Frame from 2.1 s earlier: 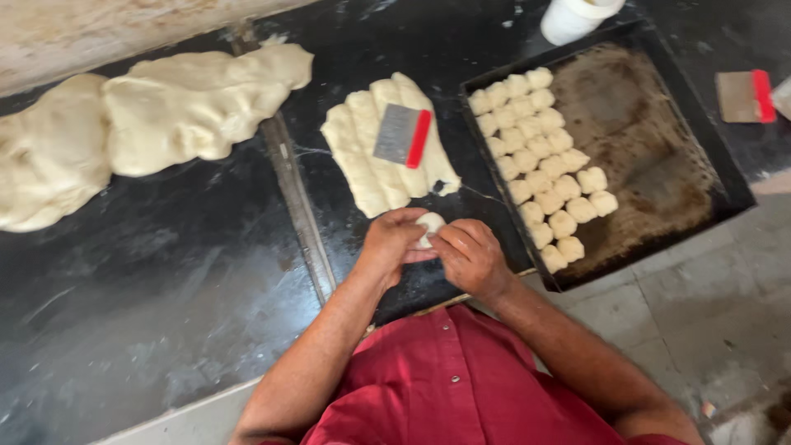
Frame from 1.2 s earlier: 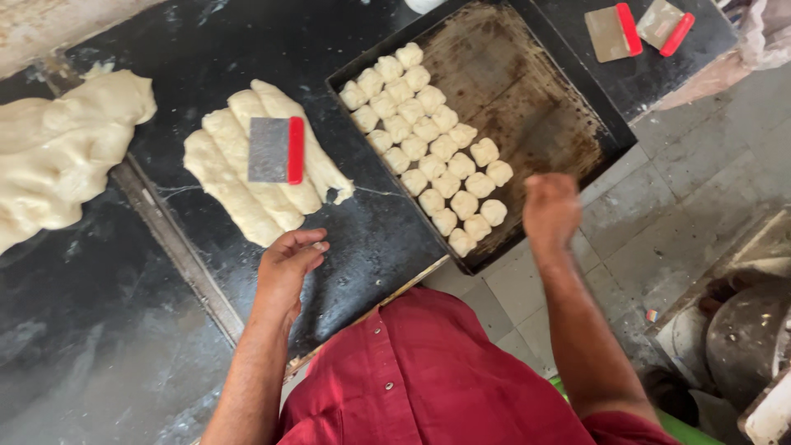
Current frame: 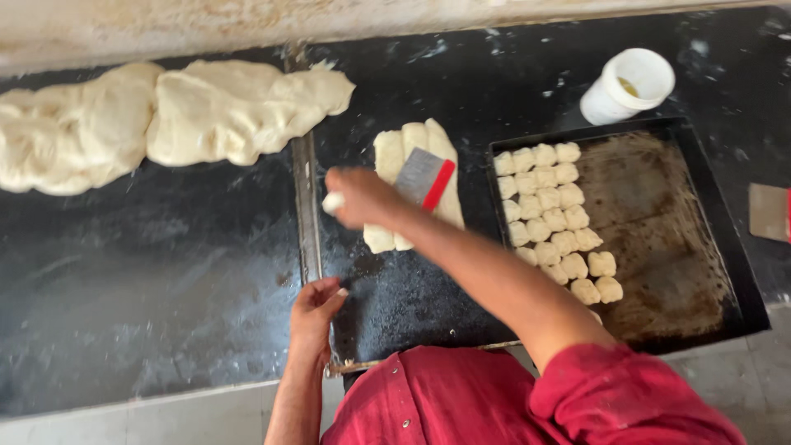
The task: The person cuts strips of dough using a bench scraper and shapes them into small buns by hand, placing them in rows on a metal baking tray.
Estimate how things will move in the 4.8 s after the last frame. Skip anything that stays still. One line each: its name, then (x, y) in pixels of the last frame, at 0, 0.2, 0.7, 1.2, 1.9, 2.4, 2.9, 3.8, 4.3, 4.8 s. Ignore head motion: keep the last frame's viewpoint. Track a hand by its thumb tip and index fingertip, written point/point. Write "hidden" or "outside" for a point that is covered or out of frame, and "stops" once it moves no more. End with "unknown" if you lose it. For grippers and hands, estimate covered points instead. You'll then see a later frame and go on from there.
long dough strip: (335, 201) (373, 252) (491, 297) (490, 290) (500, 283) (499, 286) (499, 292) (490, 290) (487, 295) (460, 299)
left hand: (343, 289)/(335, 277) (391, 274)/(383, 247) (464, 317)/(456, 295) (463, 313)/(449, 292) (466, 309)/(449, 290) (463, 312)/(447, 290) (461, 315)/(447, 292) (456, 317)/(443, 292) (454, 310)/(437, 290) (411, 316)/(398, 293)
right hand: (335, 207)/(333, 188) (384, 258)/(381, 236) (555, 305)/(563, 286) (558, 227)/(580, 194) (606, 260)/(607, 230) (625, 287)/(610, 271) (589, 326)/(586, 306) (577, 309)/(584, 299) (519, 308)/(502, 286) (462, 322)/(439, 302)

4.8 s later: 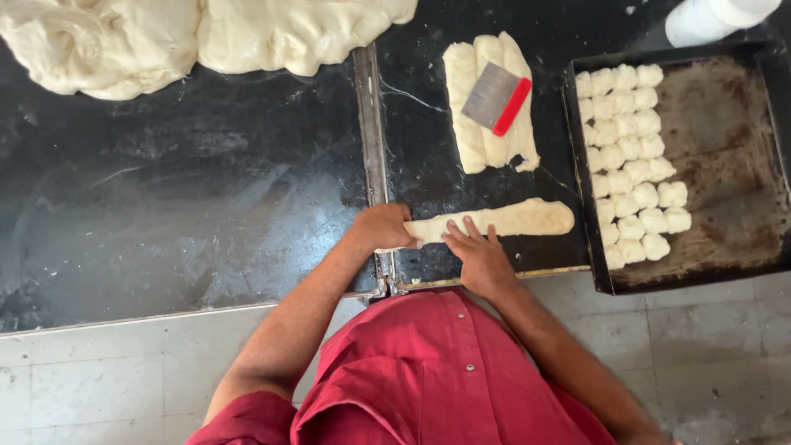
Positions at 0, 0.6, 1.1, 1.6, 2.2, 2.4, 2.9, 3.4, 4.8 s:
metal bench scraper with red handle: (497, 99) (497, 99) (510, 91) (393, 207) (452, 213) (474, 222) (533, 217) (550, 210) (481, 100)
long dough strip: (476, 225) (442, 231) (453, 227) (453, 227) hidden hidden hidden hidden hidden
small dough piece: hidden hidden hidden hidden (346, 224) (340, 235) (327, 235) (336, 256) (455, 214)
left hand: (417, 248)/(405, 226) (347, 241)/(354, 223) (289, 266)/(278, 259) (325, 232)/(312, 223) (327, 227)/(318, 221) (327, 222)/(320, 217) (331, 222)/(318, 215) (336, 250)/(326, 244) (457, 217)/(454, 201)
right hand: (468, 258)/(446, 237) (383, 271)/(361, 248) (516, 80)/(544, 81) (400, 201)/(400, 166) (458, 209)/(463, 181) (473, 212)/(479, 184) (536, 210)/(550, 186) (551, 201)/(567, 181) (509, 222)/(498, 209)

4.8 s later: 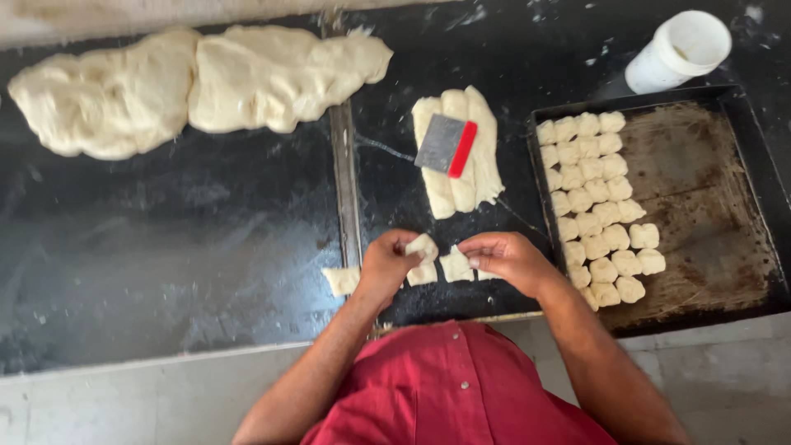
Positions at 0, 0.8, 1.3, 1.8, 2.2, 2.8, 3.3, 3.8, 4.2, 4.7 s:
small dough piece: (421, 250) (468, 245) (465, 255) (519, 245) (617, 306) (607, 315) (597, 324) stops
small dough piece: (341, 281) (341, 281) (341, 281) (341, 281) (341, 281) (371, 275) (334, 294) (409, 253) (446, 247) (468, 248)
left hand: (424, 253)/(421, 238) (452, 248)/(460, 231) (460, 252)/(462, 241) (461, 252)/(471, 239) (412, 242)/(412, 235) (371, 272)/(355, 252) (336, 298)/(324, 293) (408, 251)/(405, 238) (446, 243)/(447, 231) (447, 246)/(451, 225)
right hand: (475, 255)/(465, 244) (477, 245)/(479, 236) (464, 260)/(471, 244) (504, 264)/(509, 243) (609, 311)/(622, 303) (574, 249)/(579, 240) (492, 188)/(492, 191) (487, 203)/(486, 198) (464, 250)/(463, 232) (469, 268)/(463, 254)

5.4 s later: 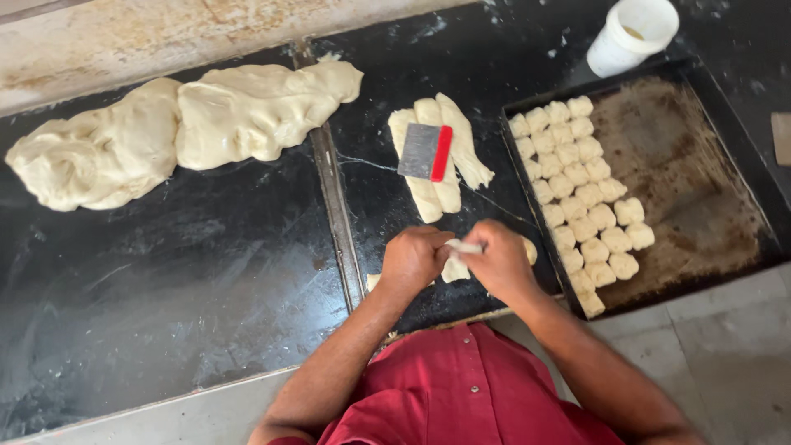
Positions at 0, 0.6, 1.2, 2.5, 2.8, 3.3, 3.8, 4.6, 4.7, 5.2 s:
small dough piece: (459, 247) (452, 249) (464, 249) (612, 284) stops
small dough piece: (373, 282) (373, 282) (373, 282) (371, 260) (403, 272) (410, 258) (435, 246) (433, 236) (443, 241) (431, 250)
ragged dough strip: (462, 142) (462, 142) (462, 142) (462, 142) (451, 136) (445, 145) (461, 137) stops
left hand: (452, 251)/(451, 238) (440, 261)/(444, 228) (455, 257)/(467, 241) (377, 262)/(374, 254) (401, 273)/(398, 252) (410, 261)/(408, 243) (433, 246)/(436, 231) (443, 246)/(436, 221) (445, 250)/(434, 213) (437, 247)/(439, 241)
right hand: (457, 259)/(468, 254) (458, 235)/(461, 242) (464, 260)/(467, 236) (493, 208)/(487, 198) (466, 181)/(467, 177) (466, 195)/(463, 187) (444, 242)/(448, 223) (454, 241)/(446, 230) (453, 242)/(453, 231) (501, 214)/(481, 220)

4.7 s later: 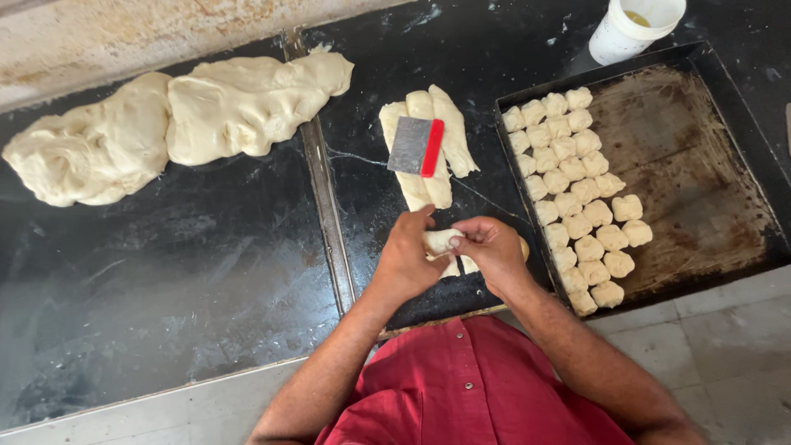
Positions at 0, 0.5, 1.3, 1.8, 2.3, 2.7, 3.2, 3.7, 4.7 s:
small dough piece: (441, 241) (429, 250) (464, 239) (606, 258) (644, 288) stops
small dough piece: (413, 278) (413, 278) (413, 278) (413, 278) (412, 262) (416, 247) (412, 250) (420, 237) (474, 243)
left hand: (444, 252)/(434, 214) (435, 247)/(437, 240) (458, 235)/(463, 224) (440, 233)/(445, 226) (412, 271)/(399, 254) (415, 243)/(410, 239) (408, 256)/(408, 241) (422, 240)/(417, 226) (489, 253)/(491, 234)
right hand: (452, 242)/(452, 230) (502, 218)/(482, 223) (471, 253)/(469, 242) (611, 272)/(634, 252) (725, 269)/(727, 271) (506, 216)/(505, 203) (467, 176)/(465, 176) (458, 223)/(454, 205) (483, 240)/(491, 213)

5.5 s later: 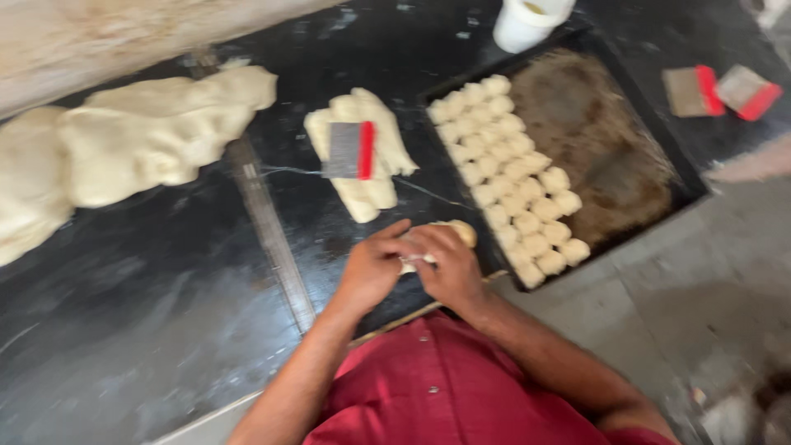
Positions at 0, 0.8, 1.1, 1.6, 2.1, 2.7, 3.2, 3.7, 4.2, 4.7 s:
small dough piece: (418, 260) (577, 222) stops
small dough piece: hidden (394, 267) (359, 240) (330, 275) (335, 265) (375, 242) (383, 247) (393, 245) (385, 235) (396, 232)
ragged dough strip: (387, 132) (387, 132) (387, 132) (376, 119) stops
left hand: (397, 258)/(421, 245) (395, 267)/(382, 261) (355, 242)/(350, 234) (327, 273)/(318, 264) (337, 269)/(326, 259) (368, 253)/(359, 230) (380, 249)/(385, 233) (398, 255)/(386, 222) (388, 250)/(379, 221) (391, 230)/(395, 218)
right hand: (415, 257)/(415, 231) (626, 204)/(626, 204) (476, 235)/(476, 227) (391, 169)/(386, 164) (403, 182)/(403, 179) (383, 230)/(378, 214) (396, 251)/(389, 242) (394, 237)/(401, 228) (422, 208)/(419, 207) (412, 256)/(402, 236)

